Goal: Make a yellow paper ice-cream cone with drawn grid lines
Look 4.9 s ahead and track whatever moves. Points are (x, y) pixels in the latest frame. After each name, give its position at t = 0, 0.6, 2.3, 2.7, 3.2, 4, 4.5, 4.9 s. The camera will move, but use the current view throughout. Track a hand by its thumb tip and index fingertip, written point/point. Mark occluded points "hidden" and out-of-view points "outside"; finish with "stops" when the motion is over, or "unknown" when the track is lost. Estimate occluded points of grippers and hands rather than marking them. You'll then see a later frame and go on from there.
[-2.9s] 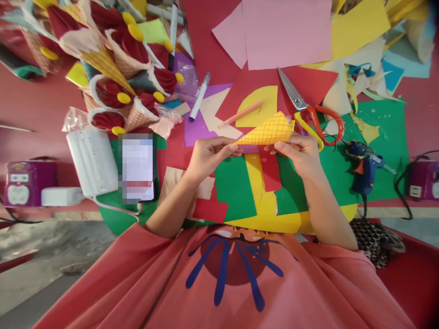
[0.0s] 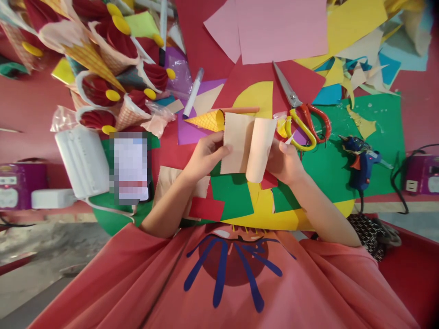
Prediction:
beige tissue roll: (259, 150) (273, 164) (284, 179) (279, 181) (280, 171) (276, 176) (272, 179) (284, 181)
beige tissue sheet: hidden (229, 162) (209, 148) stops
beige tissue sheet: hidden hidden hidden (241, 170) (234, 164) (231, 161) stops
left hand: (235, 147)/(232, 149) (216, 144)/(220, 139) (264, 168)/(261, 154) (230, 160)/(217, 164) (218, 150)/(217, 140) (253, 170)/(257, 147) stops
right hand: (275, 141)/(261, 145) (262, 144)/(261, 140) (295, 148)/(279, 147) (287, 154)/(268, 151) (275, 155)/(275, 147) (273, 162)/(274, 152) (271, 164)/(274, 157) (286, 168)/(286, 161)

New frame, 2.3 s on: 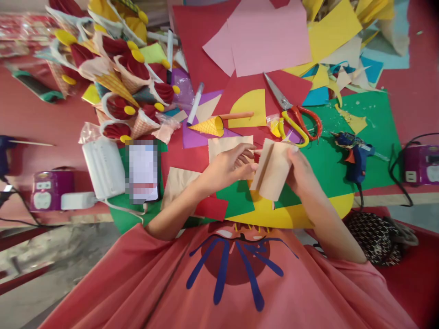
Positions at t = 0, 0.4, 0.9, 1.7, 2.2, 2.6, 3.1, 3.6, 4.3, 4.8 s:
beige tissue roll: (276, 171) (270, 172) (272, 165) (269, 170) (266, 172) (277, 174) (291, 170) (262, 170) (271, 168) (270, 172)
beige tissue sheet: hidden (239, 168) (233, 164) (231, 161) (230, 160) (232, 160) (222, 147) stops
left hand: (258, 163)/(256, 152) (227, 158)/(217, 162) (218, 152)/(216, 142) (251, 169)/(253, 147) (250, 168)/(253, 148) (252, 169)/(254, 147) (255, 167)/(254, 156) (232, 159)/(219, 166) (242, 163)/(247, 148) (253, 169)/(257, 149)
right hand: (286, 144)/(273, 145) (278, 150)/(263, 150) (268, 153)/(269, 145) (268, 159)/(269, 150) (266, 161)/(269, 155) (280, 164)/(281, 158) (296, 160)/(296, 152) (269, 159)/(263, 155) (266, 160)/(266, 150) (267, 164)/(269, 156)

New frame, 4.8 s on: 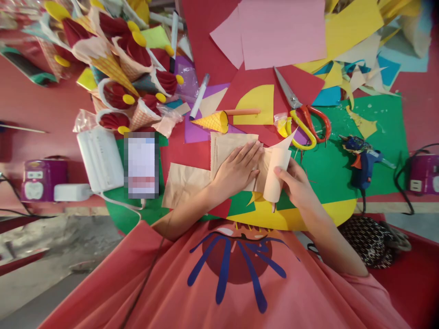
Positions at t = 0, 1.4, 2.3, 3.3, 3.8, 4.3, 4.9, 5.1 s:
beige tissue roll: (276, 175) (351, 96) stops
beige tissue sheet: (244, 167) (240, 166) (254, 171) (253, 161) (248, 167) (247, 166) (247, 162) (247, 161)
left hand: (257, 169)/(262, 148) (224, 142)/(230, 141) (226, 150)/(235, 145) (230, 157)/(230, 135) (227, 163)/(227, 145) (237, 195)/(238, 169) (229, 172)/(226, 173) (229, 170)/(224, 171)
right hand: (273, 165)/(274, 157) (266, 141)/(264, 140) (284, 165)/(274, 162) (280, 181)/(268, 163) (271, 179)/(259, 172) (267, 181)/(260, 181) (267, 175)/(266, 173) (265, 175)/(269, 175)

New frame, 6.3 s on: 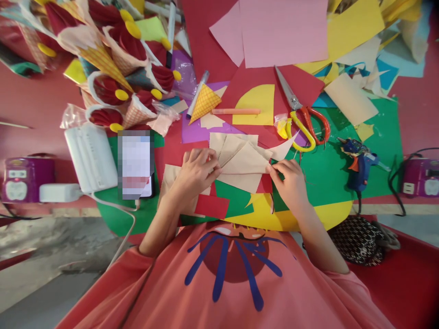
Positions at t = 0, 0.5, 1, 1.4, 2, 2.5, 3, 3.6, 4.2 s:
left hand: (220, 168)/(214, 171) (221, 168)/(215, 171) (219, 167)/(214, 171) (219, 166)/(214, 171) (235, 176)/(248, 169) (252, 190)/(251, 164) (251, 191)/(250, 164) (231, 186)/(228, 161) (253, 177)/(250, 164)
right hand: (268, 167)/(269, 174) (268, 166)/(269, 174) (268, 166)/(269, 174) (267, 166)/(270, 175) (266, 165)/(269, 174) (268, 164)/(272, 171) (246, 194)/(246, 173) (272, 185)/(270, 172) (271, 173)/(271, 175)

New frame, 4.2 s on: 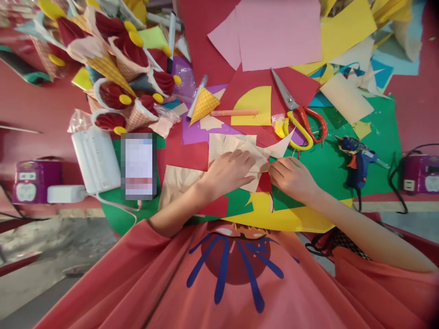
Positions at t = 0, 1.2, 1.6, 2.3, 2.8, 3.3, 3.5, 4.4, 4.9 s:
beige tissue sheet: (252, 159) (240, 136) (241, 138) (241, 145) (239, 144) (246, 153) (248, 152) (242, 155) (243, 142)
left hand: (252, 176)/(249, 164) (241, 138)/(233, 138) (235, 134)/(230, 132) (228, 135)/(231, 133) (237, 137)/(230, 133) (243, 145)/(238, 145) (238, 140)/(232, 142) (242, 142)/(241, 149) (236, 128)/(229, 140)
right hand: (269, 172)/(270, 175) (253, 138)/(258, 137) (258, 135)/(255, 130) (262, 135)/(257, 134) (264, 135)/(262, 142) (251, 144)/(253, 147) (253, 141)/(255, 143) (246, 150)/(247, 150) (259, 135)/(262, 119)

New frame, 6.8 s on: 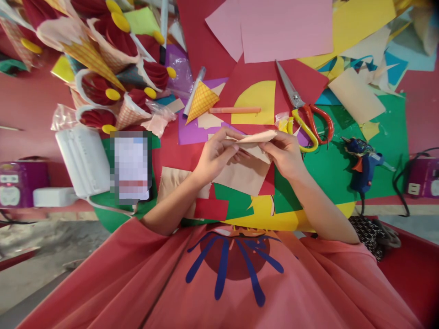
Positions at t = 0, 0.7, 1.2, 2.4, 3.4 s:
left hand: (245, 144)/(241, 140) (242, 147)/(244, 148) (243, 148)/(248, 148) (248, 152)/(242, 152) (247, 148)/(240, 149)
right hand: (256, 141)/(256, 140) (262, 143)/(261, 146) (252, 153)/(258, 137) (246, 153)/(249, 149) (252, 151)/(253, 146)

